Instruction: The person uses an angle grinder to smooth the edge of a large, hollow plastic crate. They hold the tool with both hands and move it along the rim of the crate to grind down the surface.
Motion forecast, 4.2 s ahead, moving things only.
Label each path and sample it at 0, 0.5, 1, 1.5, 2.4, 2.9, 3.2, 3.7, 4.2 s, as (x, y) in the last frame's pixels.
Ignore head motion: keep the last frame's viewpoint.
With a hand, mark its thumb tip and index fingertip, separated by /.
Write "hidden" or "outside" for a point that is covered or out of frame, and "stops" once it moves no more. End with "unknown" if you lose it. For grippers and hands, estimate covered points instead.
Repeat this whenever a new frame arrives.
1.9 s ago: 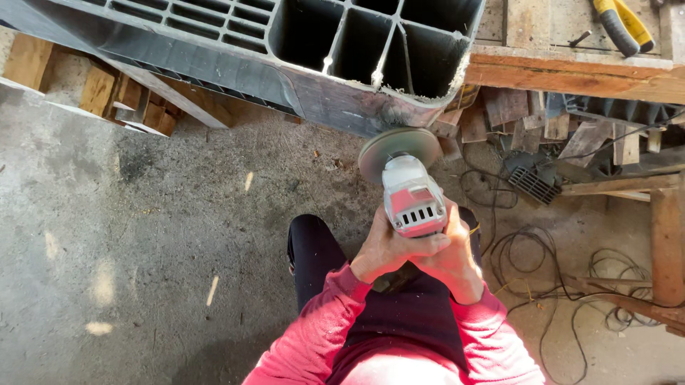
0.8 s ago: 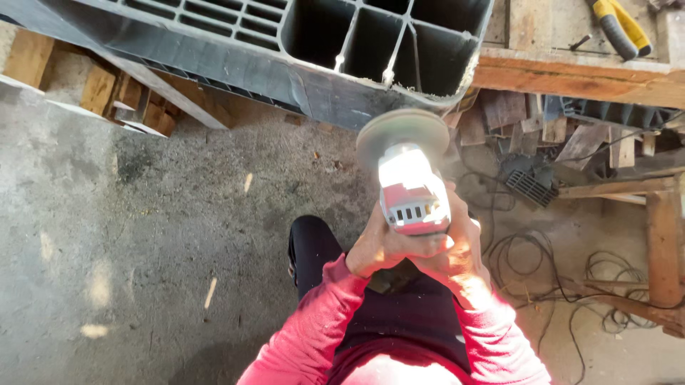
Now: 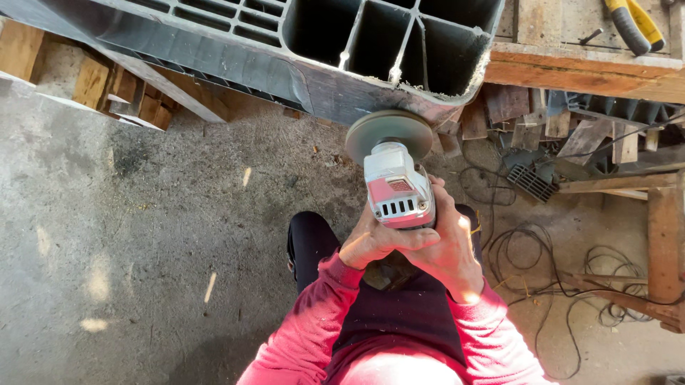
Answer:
red and silver angle grinder: (395, 179) (382, 179) (406, 172) (392, 174) (441, 177) (426, 190) (439, 201) (453, 181) (442, 187)
left hand: (433, 241)/(429, 179) (423, 235)/(415, 181) (445, 236)/(440, 171) (435, 234)/(427, 172) (474, 241)/(470, 179) (462, 245)/(453, 187) (477, 248)/(466, 198) (487, 230)/(467, 175) (474, 236)/(459, 192)
right hand: (392, 228)/(428, 183) (384, 229)/(416, 184) (400, 217)/(435, 172) (395, 223)/(428, 172) (426, 218)/(464, 182) (416, 228)/(452, 190) (428, 244)/(456, 206) (434, 227)/(445, 208) (429, 230)/(437, 202)

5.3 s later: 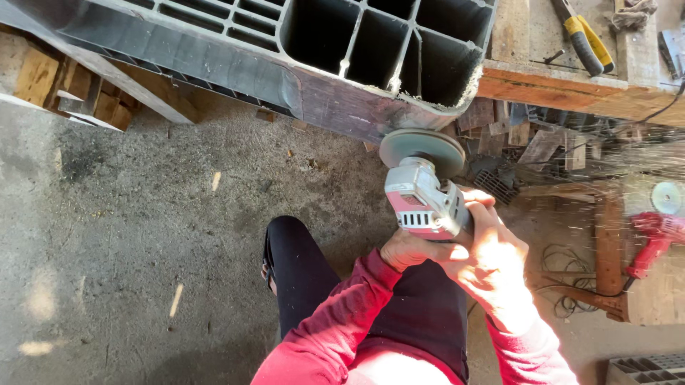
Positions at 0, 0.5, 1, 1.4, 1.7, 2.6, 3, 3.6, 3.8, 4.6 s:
red and silver angle grinder: (424, 195) (483, 178) (418, 202) (423, 183) (448, 170) (443, 170) (452, 146) (456, 157) (445, 165) (447, 162)
left hand: (464, 257)/(478, 203) (524, 241)/(528, 187) (457, 253)/(434, 200) (464, 225)/(436, 181) (480, 220)/(441, 176) (480, 208)/(435, 169) (496, 182)/(477, 157) (493, 207)/(448, 173) (476, 216)/(438, 170) (479, 213)/(440, 170)
right hand: (435, 230)/(472, 202) (484, 218)/(514, 190) (410, 252)/(415, 216) (410, 229)/(411, 194) (428, 228)/(429, 181) (424, 212)/(421, 181) (417, 168)/(435, 155) (424, 219)/(424, 187) (416, 225)/(418, 187) (424, 218)/(426, 178)

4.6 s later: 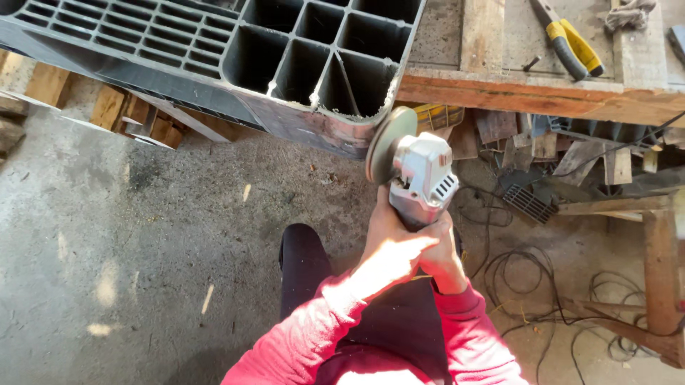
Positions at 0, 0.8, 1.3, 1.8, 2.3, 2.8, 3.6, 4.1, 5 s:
red and silver angle grinder: (420, 176) (429, 157) (433, 137) (416, 190) (391, 209) (352, 207) (380, 204) (371, 217) (377, 216)
left hand: (441, 228)/(411, 184) (455, 198)/(424, 170) (452, 198)/(456, 191) (437, 239)/(402, 201) (407, 267)/(384, 217) (379, 252)/(374, 219) (397, 254)/(388, 214) (398, 260)/(391, 229) (400, 255)/(381, 218)
right hand: (400, 232)/(407, 192) (415, 203)/(417, 184) (426, 203)/(428, 176) (400, 234)/(407, 202) (391, 263)/(400, 222) (353, 248)/(375, 210) (375, 252)/(404, 211) (372, 255)/(391, 218) (374, 263)/(393, 226)

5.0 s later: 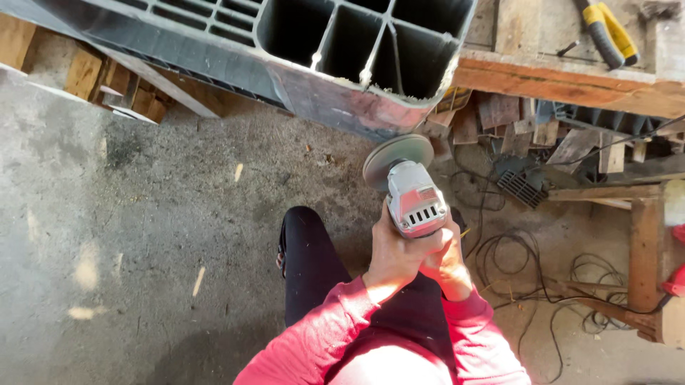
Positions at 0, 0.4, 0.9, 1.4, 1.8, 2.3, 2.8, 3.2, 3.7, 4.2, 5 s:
red and silver angle grinder: (411, 194) (401, 184) (357, 176) (352, 164) (367, 174) (360, 175) (375, 169) (374, 177) (338, 171) (344, 170) (394, 144)
left hand: (446, 233)/(420, 196) (434, 234)/(426, 197) (399, 217)/(387, 183) (394, 218)/(384, 176) (400, 228)/(386, 193) (400, 222)/(392, 185) (408, 228)/(400, 193) (408, 227)/(400, 199) (391, 204)/(375, 171) (395, 201)/(376, 170) (459, 240)/(464, 221)
right hand: (402, 242)/(421, 205) (393, 224)/(427, 191) (372, 217)/(393, 176) (369, 216)/(397, 166) (369, 228)/(396, 181) (376, 228)/(400, 180) (374, 222)/(405, 178) (371, 230)/(399, 182) (359, 208)/(379, 159) (359, 207)/(378, 160) (438, 265)/(430, 207)

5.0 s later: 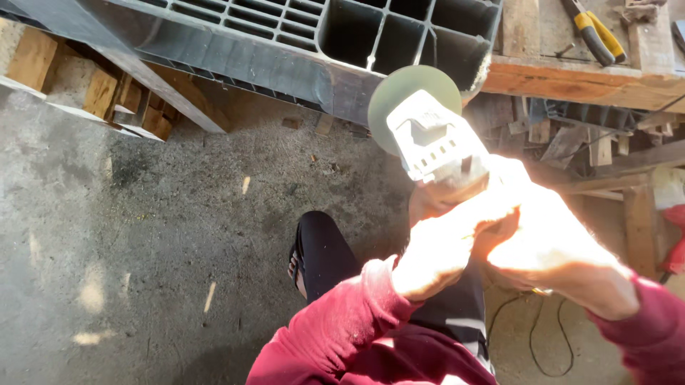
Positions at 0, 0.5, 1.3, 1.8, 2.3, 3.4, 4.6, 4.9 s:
red and silver angle grinder: (431, 139) (513, 190) (438, 169) (423, 182) (415, 175) (397, 166) (430, 176) (443, 175)
left hand: (500, 219)/(502, 202) (542, 258)/(536, 220) (473, 218)/(458, 184) (461, 223)/(447, 192) (459, 214)/(445, 184) (443, 211)/(428, 174) (475, 218)/(458, 186) (491, 205)/(458, 174)
right hand: (481, 245)/(466, 194) (493, 265)/(503, 214) (435, 226)/(466, 176) (428, 230)/(455, 182) (423, 224)/(450, 174) (414, 223)/(438, 170) (426, 229)/(447, 188) (444, 212)/(446, 184)

